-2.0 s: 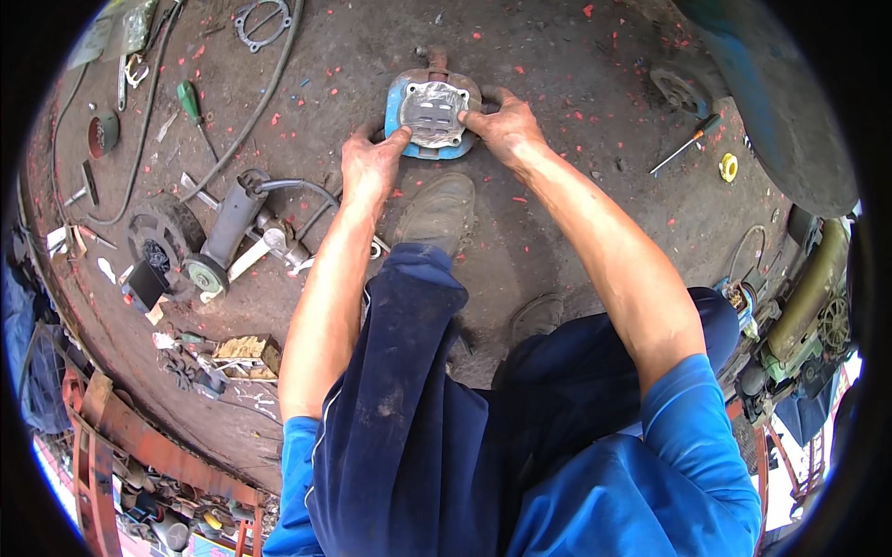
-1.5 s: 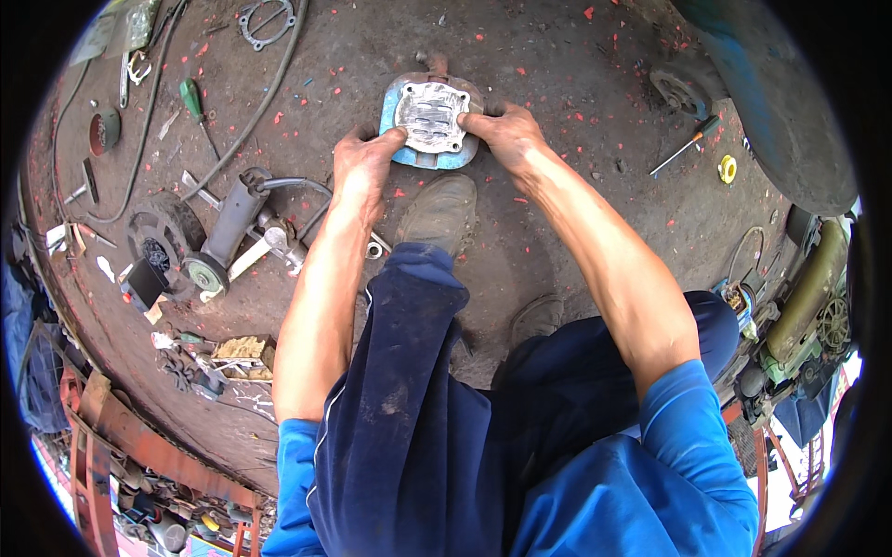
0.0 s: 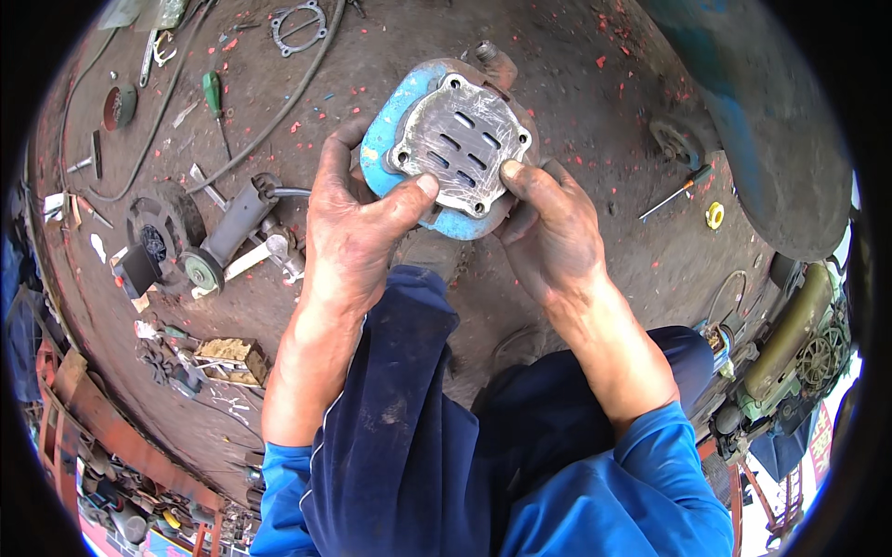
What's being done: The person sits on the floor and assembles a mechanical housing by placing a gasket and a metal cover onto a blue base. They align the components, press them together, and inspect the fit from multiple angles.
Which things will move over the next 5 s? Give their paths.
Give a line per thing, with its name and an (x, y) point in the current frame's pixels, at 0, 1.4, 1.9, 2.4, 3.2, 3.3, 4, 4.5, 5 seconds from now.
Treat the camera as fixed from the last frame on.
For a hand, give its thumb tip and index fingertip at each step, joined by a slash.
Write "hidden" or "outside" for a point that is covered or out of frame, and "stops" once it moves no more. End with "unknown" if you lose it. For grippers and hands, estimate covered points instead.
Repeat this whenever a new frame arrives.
blue compressor cylinder head with slotted metal valve plate: (449, 146) (452, 151) (459, 157) (462, 162) (460, 161) (453, 157) (458, 161) (471, 170) (447, 160)
left hand: (433, 175)/(380, 124) (436, 185)/(409, 135) (431, 210)/(414, 137) (433, 214)/(415, 140) (448, 205)/(423, 137) (443, 201)/(421, 135) (452, 211)/(426, 144) (461, 220)/(432, 151) (422, 214)/(411, 134)
right hand: (509, 165)/(484, 145) (500, 179)/(510, 153) (499, 200)/(531, 164) (507, 197)/(530, 167) (513, 227)/(579, 133) (493, 238)/(557, 122) (491, 236)/(530, 141) (500, 239)/(544, 159) (516, 242)/(593, 130)

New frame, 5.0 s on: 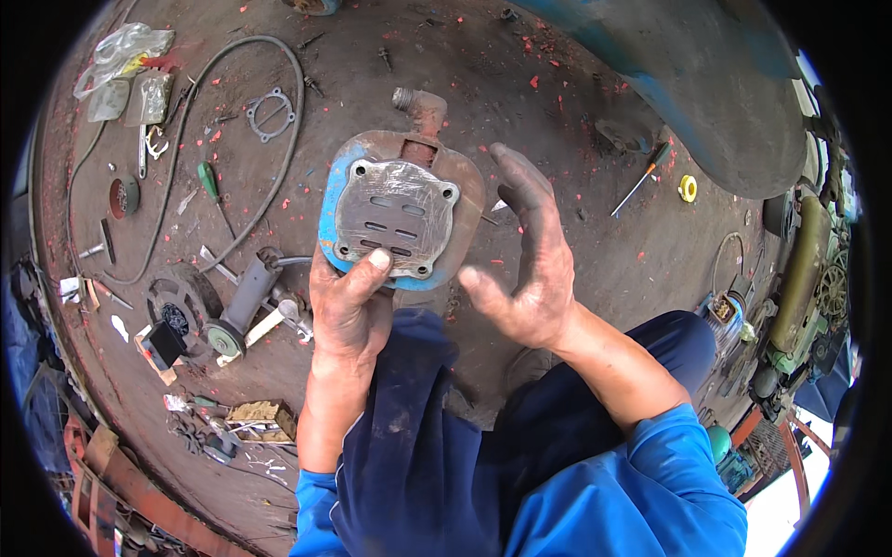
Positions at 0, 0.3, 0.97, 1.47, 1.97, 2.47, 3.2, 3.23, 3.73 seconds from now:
blue compressor cylinder head with slotted metal valve plate: (400, 212) (389, 233) (410, 234) (397, 248) (401, 254) (407, 256) (460, 192) (461, 191) (466, 201)
left hand: (385, 257)/(372, 197) (364, 274)/(359, 210) (445, 310)/(341, 183) (398, 288)/(353, 170) (402, 290)/(362, 183) (412, 283)/(372, 186) (394, 256)/(381, 194) (394, 254)/(382, 191) (386, 258)/(376, 215)
right hand: (464, 263)/(504, 156) (448, 262)/(421, 183) (438, 292)/(444, 193) (416, 308)/(428, 213) (422, 317)/(433, 213) (424, 318)/(437, 213) (546, 246)/(500, 130) (549, 243)/(502, 126) (559, 238)/(492, 137)

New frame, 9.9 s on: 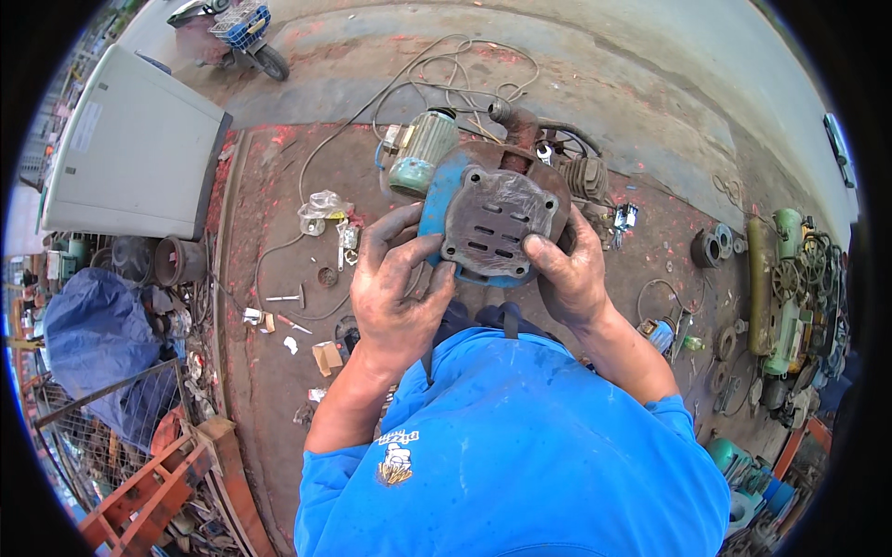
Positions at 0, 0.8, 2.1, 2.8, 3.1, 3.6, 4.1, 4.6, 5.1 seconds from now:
blue compressor cylinder head with slotted metal valve plate: (495, 217) (474, 285) (416, 301) (413, 273) (412, 278) (401, 276) (408, 264) (419, 248) (423, 237)
left hand: (447, 265)/(441, 237) (411, 294)/(423, 249) (368, 301)/(379, 272) (392, 302)/(375, 256) (389, 307)/(374, 265) (385, 317)/(364, 261) (409, 322)/(368, 246) (404, 299)/(377, 250) (400, 286)/(381, 264)
right hand: (529, 242)/(522, 187) (511, 292)/(494, 240) (447, 307)/(447, 265) (442, 285)/(449, 243) (442, 299)/(449, 248) (431, 295)/(439, 249) (432, 282)/(445, 242) (446, 253)/(447, 229) (454, 250)/(451, 210)

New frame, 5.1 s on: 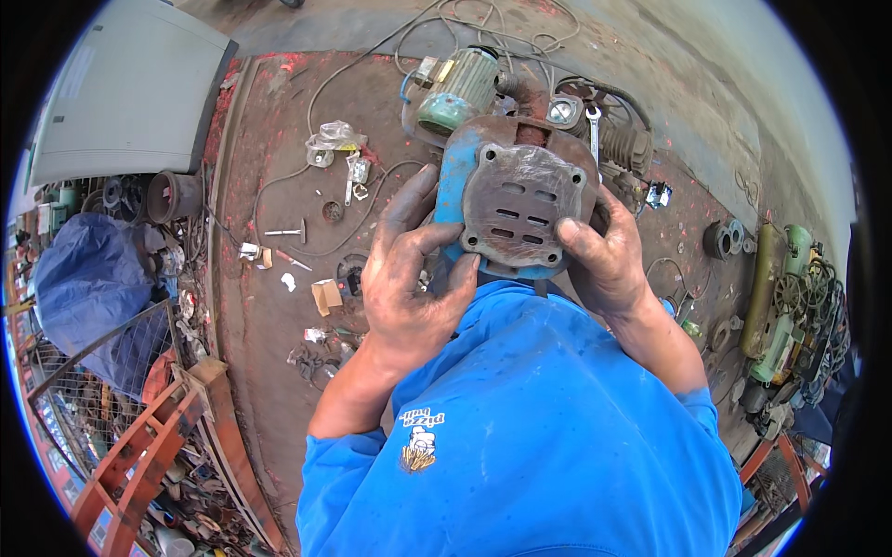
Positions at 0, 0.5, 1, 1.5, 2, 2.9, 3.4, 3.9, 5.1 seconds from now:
blue compressor cylinder head with slotted metal valve plate: (519, 199) (504, 200) (497, 196) (483, 161) (461, 127) (458, 106) (457, 153) (462, 173) (467, 216)
left hand: (479, 256)/(464, 227) (459, 253)/(447, 229) (454, 253)/(426, 207) (468, 190)/(469, 151) (447, 151)/(446, 114) (451, 135)/(446, 103) (442, 179)/(438, 141) (441, 194)/(442, 158) (403, 249)/(429, 196)
right hand: (565, 227)/(543, 169) (548, 225)/(532, 173) (538, 214)/(520, 171) (518, 180)/(513, 148) (507, 150)/(521, 114) (488, 167)/(511, 152) (521, 162)/(519, 131) (529, 180)/(523, 158) (522, 260)/(557, 197)

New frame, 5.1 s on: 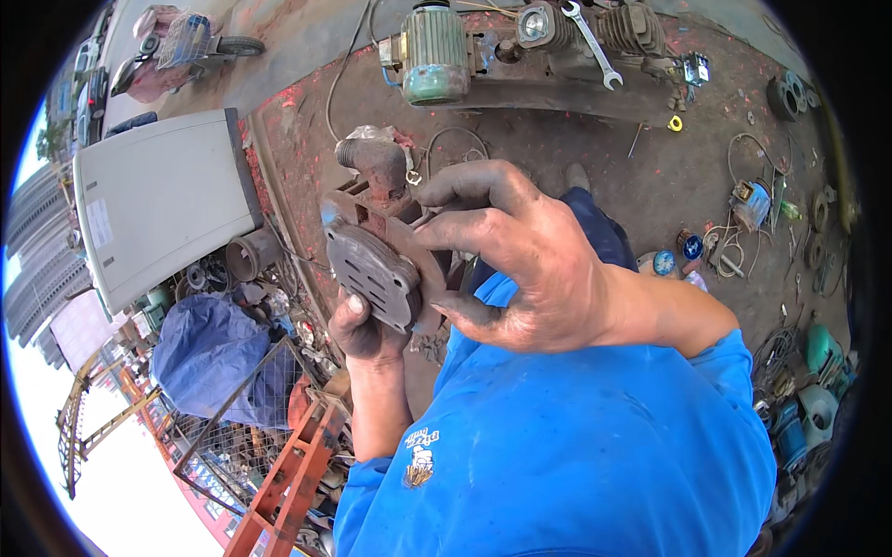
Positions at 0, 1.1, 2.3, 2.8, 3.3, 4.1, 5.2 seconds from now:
blue compressor cylinder head with slotted metal valve plate: (382, 265) (504, 247) (476, 195) (462, 203) (440, 220) (428, 212) (442, 183)
left hand: (351, 311)/(371, 237) (480, 293)/(481, 221) (468, 245)/(449, 196) (498, 279)/(444, 217) (437, 325)/(411, 242) (426, 315)/(407, 237) (456, 292)/(409, 216)
right hand: (455, 287)/(426, 227) (582, 253)/(575, 222) (513, 216)/(520, 153) (500, 205)/(484, 155) (483, 202)/(457, 165) (486, 187)/(434, 176) (500, 147)/(442, 153)

